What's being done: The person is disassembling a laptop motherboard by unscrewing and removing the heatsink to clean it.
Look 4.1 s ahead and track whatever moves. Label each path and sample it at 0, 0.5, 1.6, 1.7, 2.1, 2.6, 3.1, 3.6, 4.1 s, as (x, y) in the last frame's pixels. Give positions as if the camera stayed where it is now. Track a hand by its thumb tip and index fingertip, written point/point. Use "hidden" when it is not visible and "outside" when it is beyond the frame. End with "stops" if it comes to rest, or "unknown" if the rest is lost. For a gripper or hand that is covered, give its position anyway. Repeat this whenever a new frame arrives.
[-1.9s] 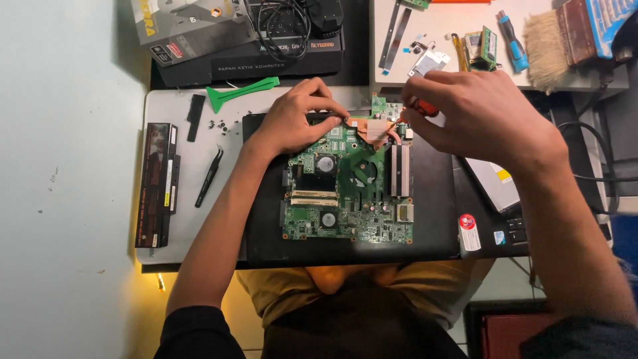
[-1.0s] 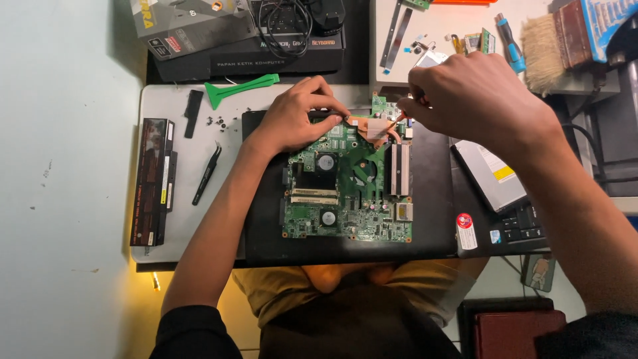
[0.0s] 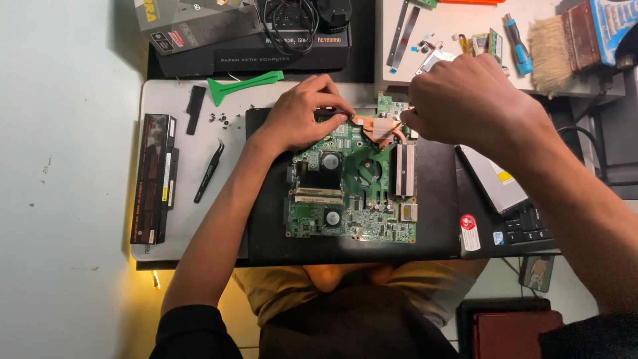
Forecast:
orange and black screwdriver: (414, 111) (416, 108) (425, 103) (427, 100) (428, 97) (427, 95) (424, 94) (427, 97) (432, 108)
left hand: (345, 117)/(352, 116) (345, 115)/(352, 116) (400, 134)/(404, 120) (397, 135)/(405, 119) (395, 135)/(403, 121) (396, 135)/(399, 126) (396, 136)/(401, 125) (372, 119)/(379, 107) (352, 119)/(352, 117)
right hand: (411, 112)/(453, 118) (421, 108)/(435, 113) (407, 111)/(417, 93) (401, 112)/(418, 93) (398, 103)/(431, 85) (409, 112)/(428, 87) (411, 105)/(422, 79) (417, 100)/(425, 94) (415, 118)/(421, 111)

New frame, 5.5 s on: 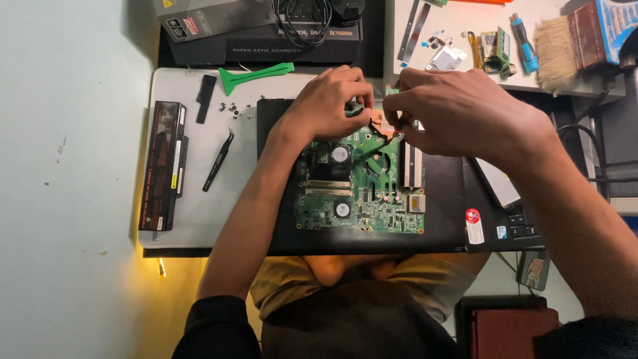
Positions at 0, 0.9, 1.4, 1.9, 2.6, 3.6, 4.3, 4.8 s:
orange and black screwdriver: (407, 118) (412, 110) (414, 109) (411, 110) (415, 108) (413, 109) (505, 123) (441, 159)
left hand: (367, 109)/(363, 112) (360, 106)/(357, 107) (360, 106)/(356, 108) (358, 110)/(357, 108) (362, 109)/(357, 109) (363, 106)/(357, 108) (378, 106)/(373, 105) (387, 112)/(384, 108)
right hand: (403, 124)/(404, 124) (389, 114)/(417, 108) (382, 126)/(416, 98) (397, 126)/(416, 106) (400, 115)/(413, 101) (408, 121)/(409, 102) (486, 117)/(488, 114) (414, 158)/(427, 144)

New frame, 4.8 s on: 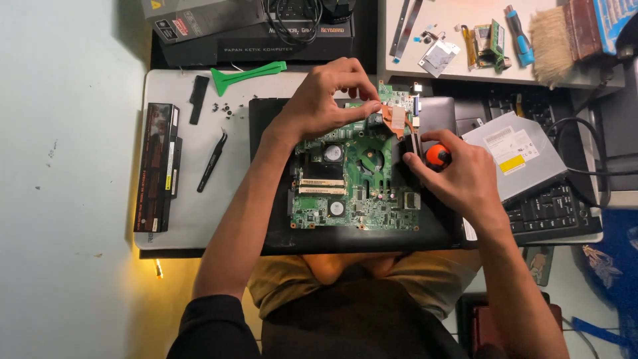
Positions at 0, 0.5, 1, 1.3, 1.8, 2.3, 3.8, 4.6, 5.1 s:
orange and black screwdriver: (437, 157) (452, 155) (441, 159) (438, 157) (428, 153) (421, 156) (526, 182) (436, 103) (470, 79)
copper heatsink with silver fins: (410, 136) (421, 145) (408, 151) (405, 151) (402, 142) (396, 144) (516, 153) (522, 148) (522, 148)
left hand: (379, 109)/(376, 106) (386, 109)/(387, 109) (386, 115)/(387, 117) (385, 123)/(385, 125) (390, 130)/(386, 129) (391, 129)/(384, 133) (386, 115)/(379, 120) (382, 95)/(375, 107) (374, 79)/(371, 94)
right hand: (409, 156)/(423, 142) (438, 161)/(418, 165) (426, 168)/(407, 173) (425, 166)/(404, 173) (404, 164)/(391, 165) (392, 170)/(384, 168) (498, 173)/(521, 167) (421, 116)/(417, 97) (480, 50)/(475, 38)

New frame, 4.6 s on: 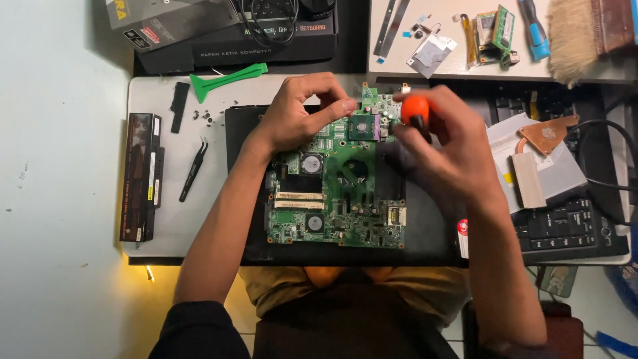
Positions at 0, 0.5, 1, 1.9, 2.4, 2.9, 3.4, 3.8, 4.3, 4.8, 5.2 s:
orange and black screwdriver: (415, 114) (455, 85) (430, 99) (425, 108) (414, 101) (415, 92) (391, 109) (390, 118) (385, 117) (377, 118) (375, 109)
left hand: (354, 105)/(348, 117) (341, 89)/(342, 103) (341, 90)/(315, 108) (344, 101)/(337, 105) (366, 127)/(365, 127) (358, 117)/(351, 119) (345, 99)/(351, 91) (349, 111)/(346, 104) (342, 100)/(344, 94) (345, 96)/(345, 79) (342, 106)/(351, 90)
right hand: (398, 128)/(395, 107) (466, 51)/(462, 36) (426, 80)/(423, 63) (435, 78)/(426, 64) (434, 84)/(444, 74) (435, 81)/(452, 74) (394, 105)/(388, 101) (394, 113)/(383, 114) (389, 115)/(382, 115) (373, 120)/(377, 115) (373, 120)/(377, 102)

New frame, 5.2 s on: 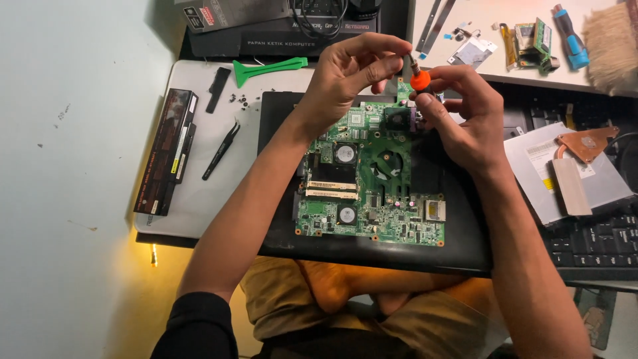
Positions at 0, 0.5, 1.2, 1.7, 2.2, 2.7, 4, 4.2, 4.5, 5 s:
orange and black screwdriver: (423, 86) (425, 89) (434, 93) (473, 71) (475, 72) (467, 75) (459, 78) stops
left hand: (398, 67)/(409, 51) (399, 65)/(401, 60) (351, 21)/(343, 57) (355, 27)/(351, 68) (385, 52)/(394, 46) (395, 101)/(392, 89) (389, 113)/(400, 113) (390, 118)/(393, 128) (387, 119)/(394, 127) (396, 112)/(383, 101)
right hand: (419, 96)/(425, 80) (423, 97)/(427, 83) (431, 97)/(431, 89) (480, 74)/(472, 67) (480, 65)/(481, 59) (471, 64)/(471, 56) (463, 67)/(462, 60) stops

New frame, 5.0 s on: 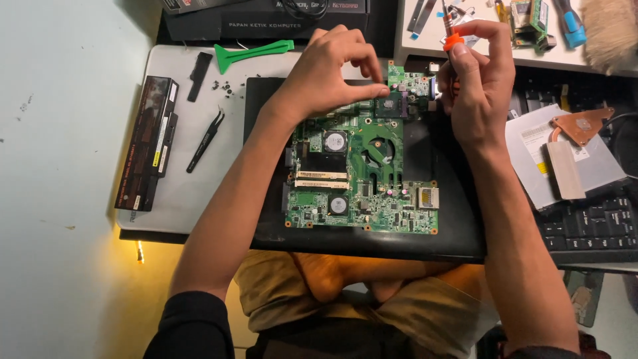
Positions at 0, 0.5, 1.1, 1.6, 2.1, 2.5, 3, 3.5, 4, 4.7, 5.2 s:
left hand: (388, 95)/(375, 84) (386, 101)/(395, 67) (388, 107)/(395, 73) (388, 103)/(392, 71) (393, 103)/(390, 75) (390, 102)/(388, 66) (389, 98)/(388, 56) (389, 99)/(388, 56) (376, 51)/(365, 51) (384, 45)/(396, 49) (362, 21)/(378, 49)
right hand: (458, 46)/(457, 39) (456, 47)/(455, 40) (456, 46)/(455, 39) (455, 46)/(453, 41) (453, 48)/(452, 42) (450, 49)/(449, 42) (449, 49)/(448, 44) stops

